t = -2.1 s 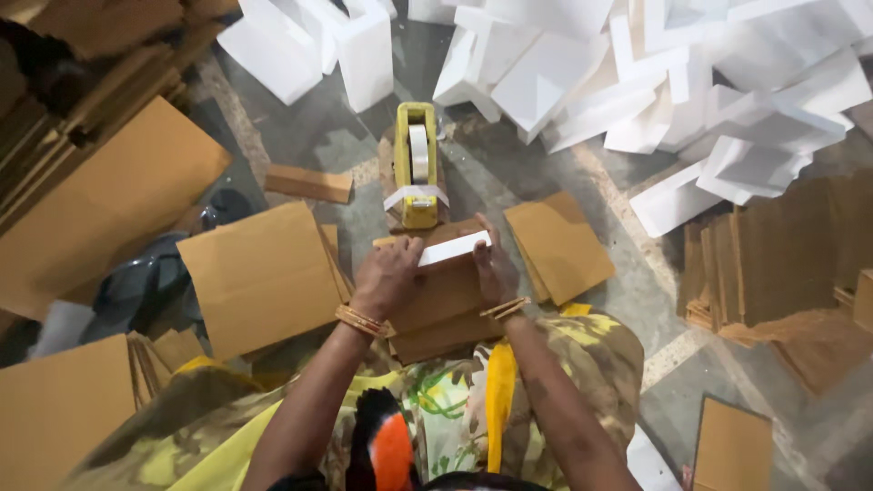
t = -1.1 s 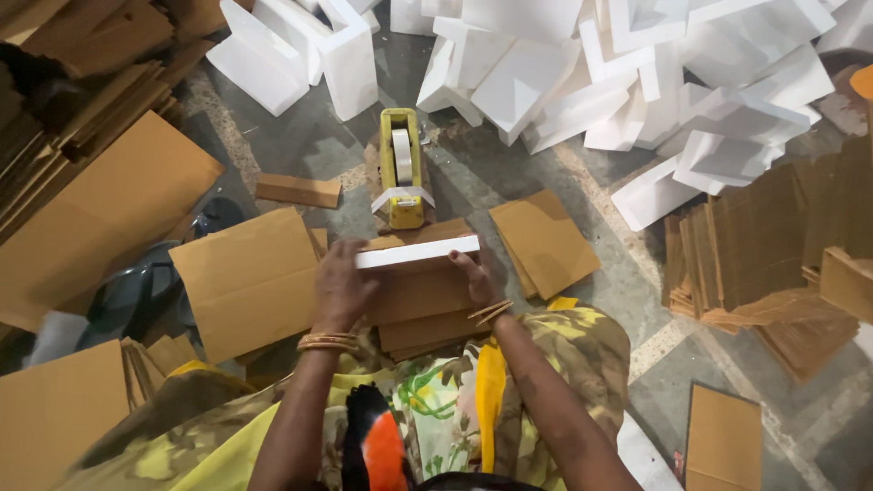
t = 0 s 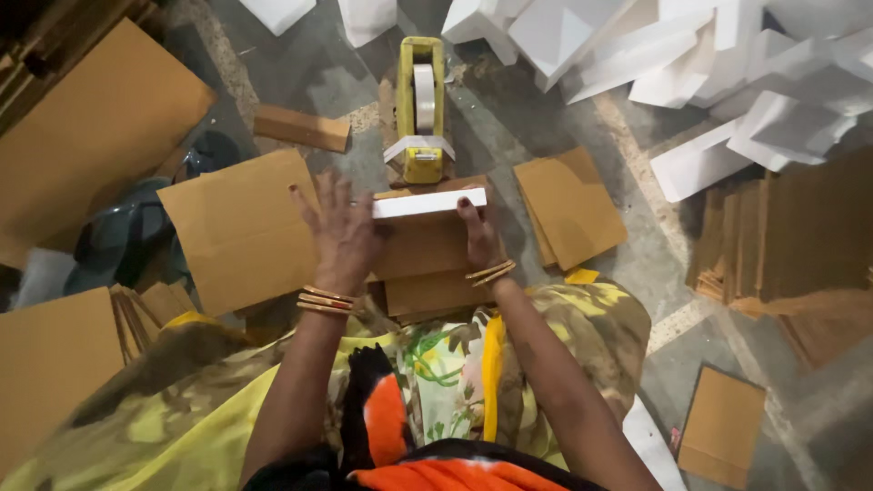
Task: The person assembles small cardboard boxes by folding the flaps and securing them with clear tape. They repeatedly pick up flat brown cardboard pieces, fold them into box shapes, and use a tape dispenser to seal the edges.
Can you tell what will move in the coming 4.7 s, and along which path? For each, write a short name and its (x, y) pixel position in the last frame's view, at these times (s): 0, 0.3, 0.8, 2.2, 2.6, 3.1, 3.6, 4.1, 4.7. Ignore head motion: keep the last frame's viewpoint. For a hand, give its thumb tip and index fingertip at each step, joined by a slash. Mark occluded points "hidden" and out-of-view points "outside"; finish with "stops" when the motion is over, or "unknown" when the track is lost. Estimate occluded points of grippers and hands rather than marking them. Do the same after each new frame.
cardboard-covered foam corner piece: (419, 232) (414, 234) (413, 235) (407, 235) (407, 234) (408, 239) (407, 241) (413, 249) (416, 254)
left hand: (377, 225)/(368, 193) (402, 222)/(394, 199) (398, 225)/(393, 193) (391, 226)/(386, 201) (391, 227)/(386, 203) (385, 224)/(390, 202) (387, 221)/(392, 200) (395, 235)/(398, 219) (404, 240)/(408, 222)
right hand: (464, 200)/(464, 193) (450, 206)/(451, 197) (447, 204)/(448, 194) (450, 234)/(447, 228) (452, 236)/(446, 230) (452, 228)/(458, 190) (434, 178)/(442, 143) (443, 214)/(463, 161) (452, 239)/(452, 206)

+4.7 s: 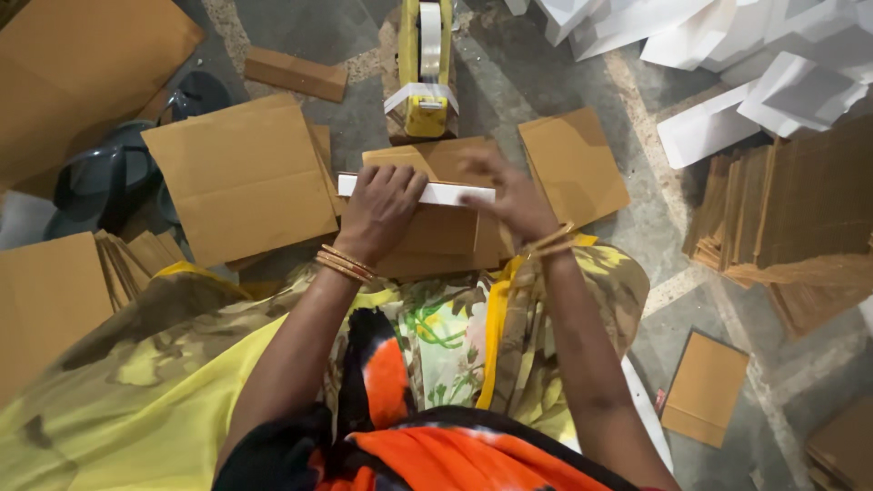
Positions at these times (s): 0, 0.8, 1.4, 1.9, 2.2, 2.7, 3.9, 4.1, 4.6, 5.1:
cardboard-covered foam corner piece: (428, 213) (464, 213) (484, 190) (485, 193) (470, 190) (472, 195) (471, 217) (474, 207) (486, 175) (456, 195)
left hand: (416, 197)/(422, 178) (408, 199)/(411, 172) (418, 183)/(422, 156) (437, 186)/(424, 159) (436, 189)/(425, 158) (437, 196)/(426, 158) (431, 206)/(434, 174) (427, 201)/(431, 171) (473, 178)/(458, 132) (445, 188)/(449, 159)
right hand: (466, 200)/(468, 164) (466, 100)/(457, 100) (438, 198)/(435, 192) (439, 215)/(440, 202) (460, 145)/(472, 110) (439, 143)/(449, 94) (432, 150)/(455, 111) (441, 178)/(452, 134) (520, 171)/(539, 152) (508, 208)/(534, 193)

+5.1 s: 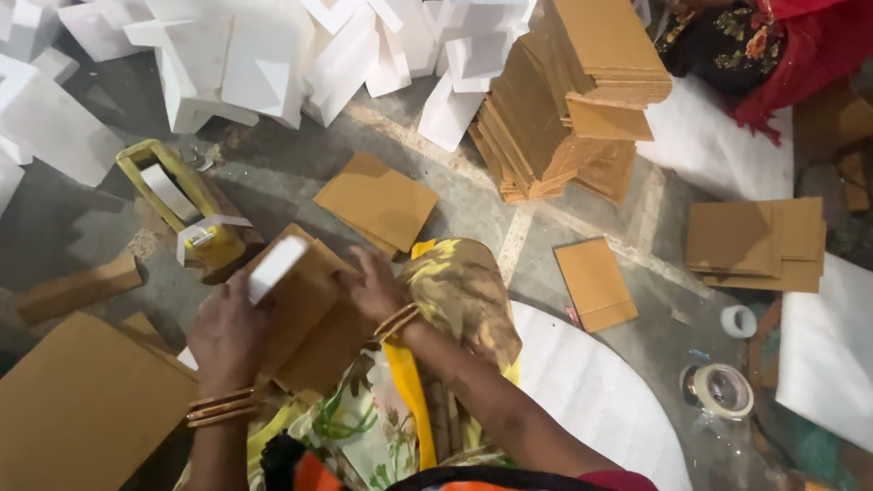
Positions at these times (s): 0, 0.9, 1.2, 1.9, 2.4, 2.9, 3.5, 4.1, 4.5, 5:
cardboard-covered foam corner piece: (280, 300) (270, 311) (255, 318) (251, 325) (248, 321) (245, 326) (232, 321) (247, 325) (238, 328) (253, 327)
left hand: (260, 304)/(247, 277) (266, 307)/(247, 274) (255, 311)/(227, 273) (253, 320)/(226, 294) (249, 316)/(221, 292) (217, 319)/(214, 295) (210, 313)/(200, 292) (217, 319)/(208, 295) (214, 321)/(208, 297) (223, 324)/(217, 302)
right hand: (337, 277)/(352, 249) (298, 293)/(318, 235) (282, 295)/(268, 256) (266, 295)/(279, 232) (285, 270)/(274, 230) (229, 219)/(223, 222) (276, 301)/(273, 300) (294, 272)/(268, 247) (228, 254)/(218, 214) (258, 271)/(243, 220)

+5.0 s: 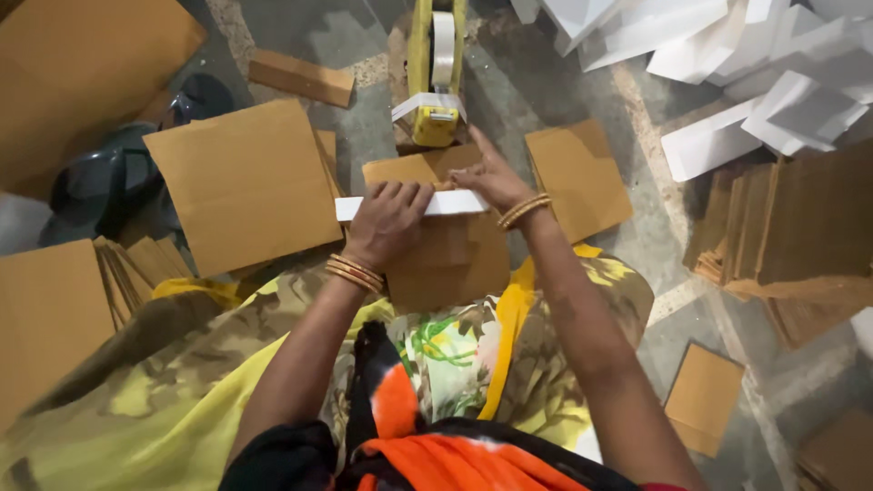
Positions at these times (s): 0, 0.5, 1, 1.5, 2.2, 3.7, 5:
cardboard-covered foam corner piece: (430, 225) (435, 240) (445, 236) (466, 226) (484, 208) (477, 230) (482, 227)
left hand: (419, 210)/(427, 189) (429, 234)/(436, 203) (409, 228)/(417, 198) (411, 218)/(410, 185) (423, 208)/(424, 174) (432, 234)/(427, 201) (447, 236)/(427, 197)
right hand: (458, 181)/(470, 129) (475, 187)/(468, 155) (473, 236)/(482, 207) (517, 142)/(508, 134) (442, 219)/(439, 216) (442, 184)/(454, 117) (536, 213)/(550, 171)

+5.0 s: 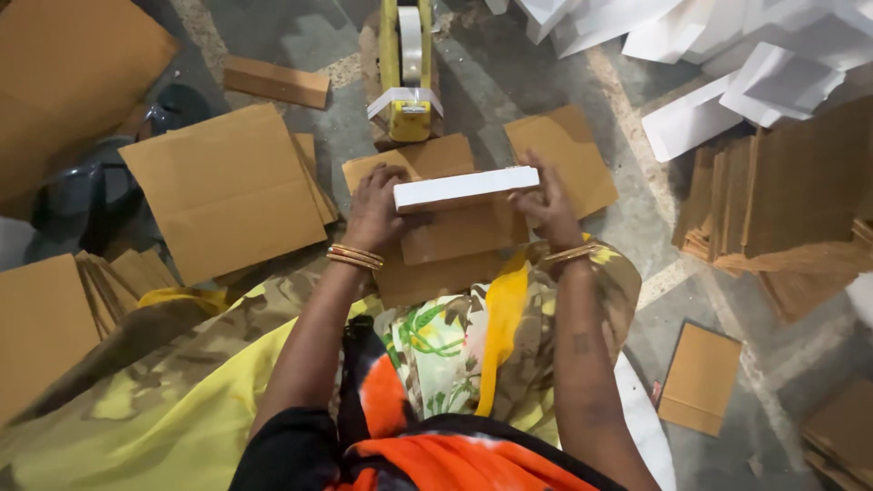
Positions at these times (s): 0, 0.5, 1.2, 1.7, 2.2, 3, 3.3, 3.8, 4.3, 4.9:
cardboard-covered foam corner piece: (464, 211) (381, 158) hidden hidden hidden hidden hidden hidden hidden hidden
white L-shaped foam piece: (548, 14) (548, 14) (548, 14) outside (487, 200) (444, 279) stops
creased brown cardboard sheet: (436, 276) (436, 276) (436, 276) (436, 276) (436, 276) (414, 210) (387, 197) (401, 184) (363, 167) (402, 151)
left hand: (429, 221)/(407, 183) (326, 182)/(317, 151) (350, 185)/(339, 170) (379, 218)/(355, 170) (368, 204)/(342, 175) (379, 202)/(356, 184) (333, 176)/(321, 169) (331, 184)/(328, 181) (303, 161)/(293, 153) (314, 166)/(314, 162)
right hand: (517, 195)/(529, 152) (520, 204)/(529, 175) (530, 92)/(556, 64) (568, 23)/outside (550, 193)/(548, 172) (489, 249)/(487, 238) (486, 252)/(485, 244) stops

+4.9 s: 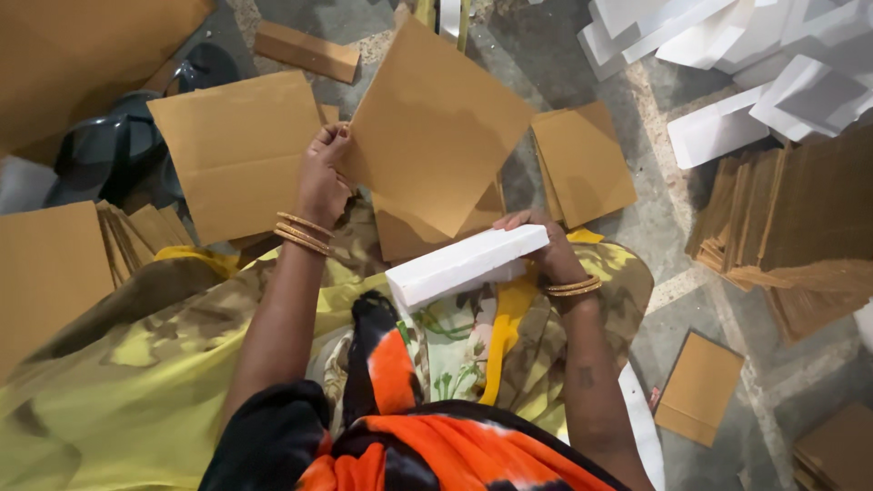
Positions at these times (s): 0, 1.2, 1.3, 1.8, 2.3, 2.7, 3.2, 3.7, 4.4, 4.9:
white L-shaped foam piece: (467, 265) (460, 280) (461, 280) (470, 275) (489, 291) (439, 194) (449, 222) (452, 213) (450, 208) (445, 206)
creased brown cardboard sheet: (436, 125) (426, 183) (424, 176) (419, 165) (400, 163) (446, 127) (448, 147) (445, 139) (440, 140) (449, 146)
left hand: (345, 134)/(345, 129) (367, 172)/(360, 164) (359, 163)/(354, 156) (356, 163)/(352, 157) (347, 162)/(344, 156) (381, 181)/(383, 166) (385, 203)/(391, 170) (373, 194)/(388, 161) (397, 216)/(394, 147) (390, 200)/(386, 139)
right hand: (517, 232)/(511, 229) (504, 248)/(503, 239) (507, 249)/(505, 239) (520, 247)/(521, 234) (543, 262)/(545, 253) (493, 211)/(503, 186) (505, 212)/(504, 184) (508, 203)/(513, 179) (503, 204)/(509, 179) (509, 198)/(522, 157)

